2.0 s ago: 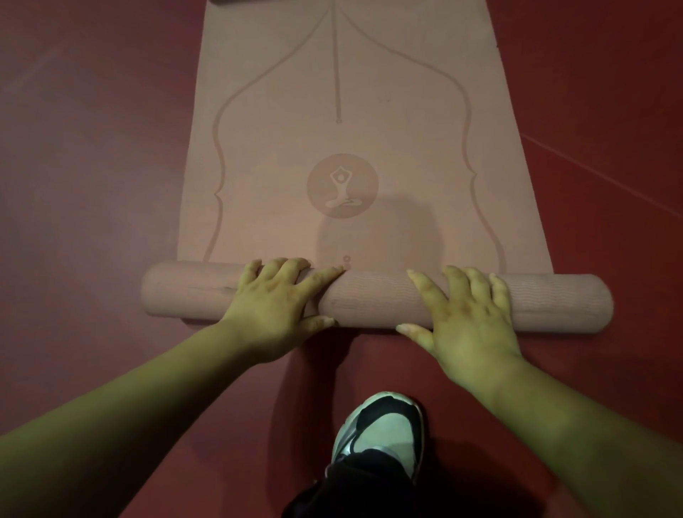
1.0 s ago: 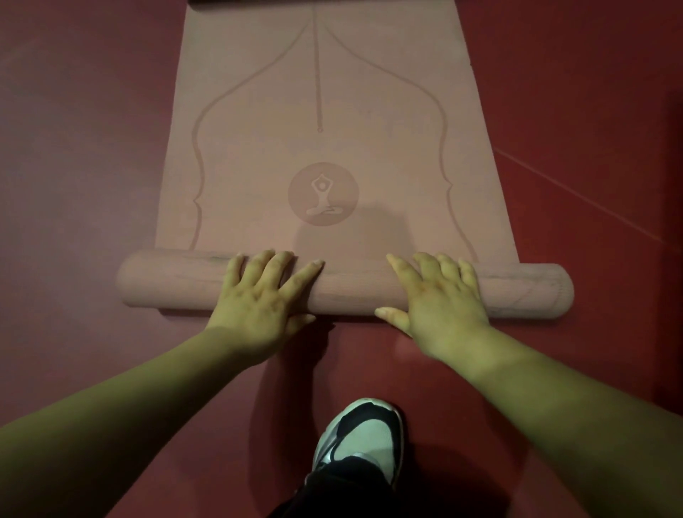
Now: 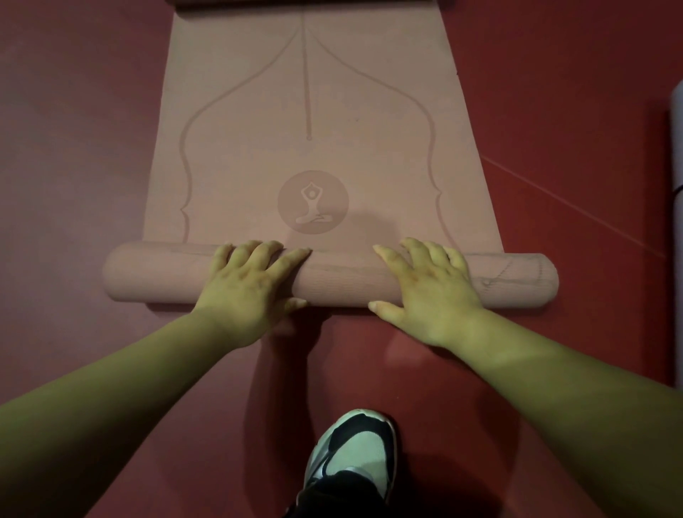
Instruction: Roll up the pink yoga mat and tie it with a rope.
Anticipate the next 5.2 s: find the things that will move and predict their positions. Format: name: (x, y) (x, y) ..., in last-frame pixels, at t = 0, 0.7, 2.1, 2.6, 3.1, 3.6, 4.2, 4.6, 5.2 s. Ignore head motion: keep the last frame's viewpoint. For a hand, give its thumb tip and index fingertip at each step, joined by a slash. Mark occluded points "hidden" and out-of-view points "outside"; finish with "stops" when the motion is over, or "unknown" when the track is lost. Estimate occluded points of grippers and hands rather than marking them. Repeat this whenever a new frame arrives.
pink yoga mat: (320, 184) (324, 182) hidden hidden (359, 230) (359, 224) (357, 215) (356, 212) (357, 202)

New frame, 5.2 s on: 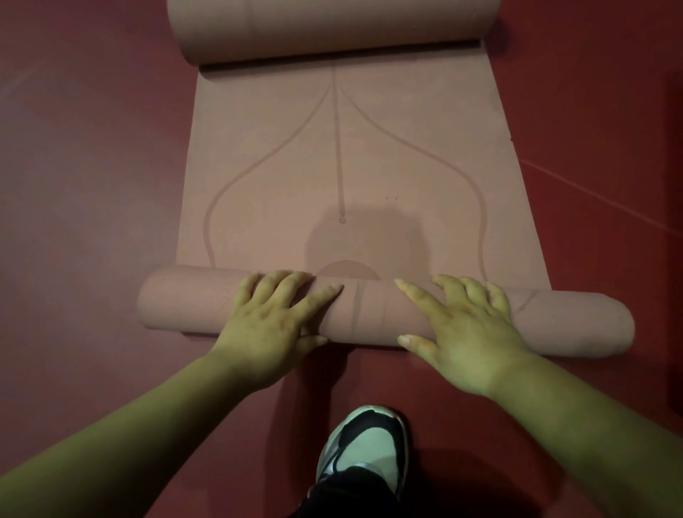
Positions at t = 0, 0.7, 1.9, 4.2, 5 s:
pink yoga mat: (357, 199) (357, 187) (353, 174) (383, 234) (383, 227)
left hand: (324, 338)/(329, 283) (330, 313)/(334, 263) (330, 298)/(330, 238) (353, 380)/(351, 311) (346, 374)/(346, 305)
right hand: (401, 331)/(405, 269) (395, 325)/(400, 258) (387, 294)/(397, 227) unknown

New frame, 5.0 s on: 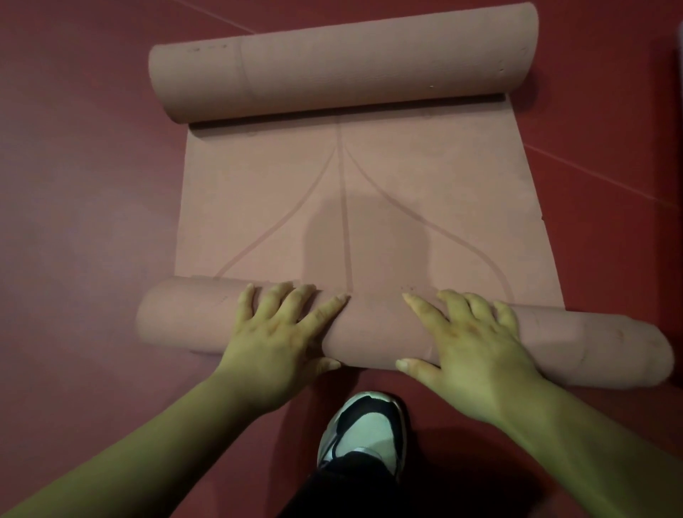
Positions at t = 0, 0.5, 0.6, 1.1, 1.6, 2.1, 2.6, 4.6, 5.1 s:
pink yoga mat: (368, 214) (367, 208) (366, 207) (364, 204) (362, 199) (363, 195) (365, 191) hidden hidden
left hand: (339, 363)/(336, 294) (336, 353)/(331, 285) (336, 349)/(331, 281) (336, 344)/(334, 276) (337, 331)/(332, 263) (336, 315)/(335, 249) (334, 301)/(333, 244) unknown
right hand: (402, 360)/(410, 292) (397, 341)/(409, 272) (396, 344)/(405, 277) (395, 331)/(407, 261) (396, 320)/(409, 254) (398, 316)/(411, 250) (397, 311)/(414, 247) unknown

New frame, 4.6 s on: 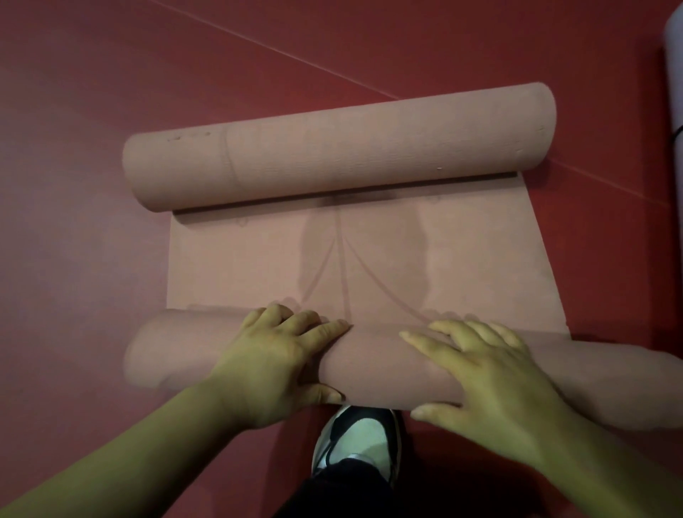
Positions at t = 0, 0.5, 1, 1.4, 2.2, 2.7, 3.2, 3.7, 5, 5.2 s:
pink yoga mat: hidden hidden (374, 258) (373, 254) (369, 248) (369, 243) (369, 237) (368, 233) (376, 310) (377, 322)

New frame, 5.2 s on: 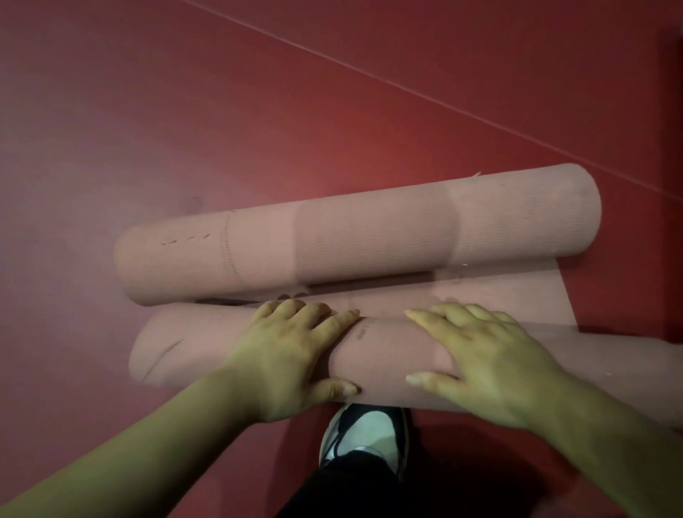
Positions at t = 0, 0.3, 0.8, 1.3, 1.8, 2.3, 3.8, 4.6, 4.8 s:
pink yoga mat: (386, 315) (389, 310) (385, 291) (385, 283) (384, 269) (382, 258) (375, 232) (378, 299) (379, 319)
left hand: (357, 386)/(345, 313) (364, 353)/(345, 291) (368, 297)/(344, 230) (359, 300)/(337, 237) (358, 271)/(330, 212) (351, 262)/(330, 204) (326, 301)/(335, 208) unknown
right hand: (411, 368)/(414, 312) (409, 346)/(423, 294) (408, 307)/(425, 263) (404, 282)/(429, 226) (402, 277)/(418, 226) (400, 252)/(420, 203) (396, 311)/(400, 210) unknown

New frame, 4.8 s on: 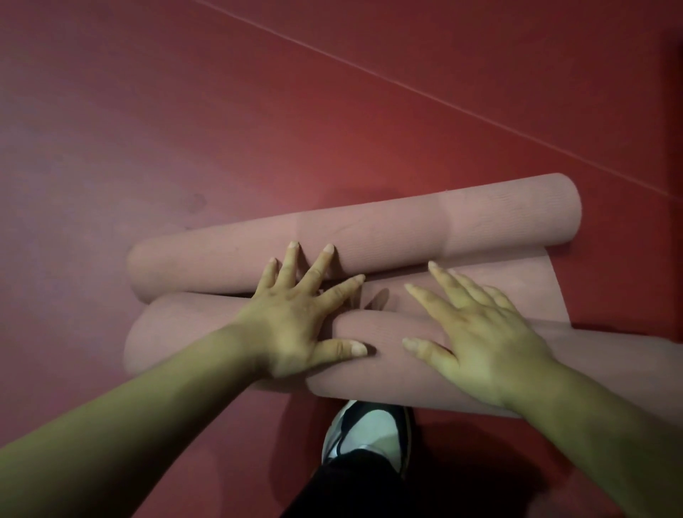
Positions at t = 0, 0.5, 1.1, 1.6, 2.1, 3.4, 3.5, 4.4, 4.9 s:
pink yoga mat: (384, 318) (386, 293) (383, 278) (382, 268) (379, 262) (378, 323) (380, 321) (381, 293) (383, 268)
left hand: (365, 352)/(362, 276) (362, 269)/(348, 206) (359, 240)/(345, 189) (359, 255)/(335, 208) (362, 238)/(335, 191) (365, 340)/(353, 263) (365, 329)/(350, 254) (370, 277)/(340, 217) (355, 203)/(328, 168)
right hand: (414, 341)/(410, 279) (418, 268)/(428, 222) (399, 266)/(419, 213) (400, 243)/(417, 195) (386, 282)/(398, 218) unknown

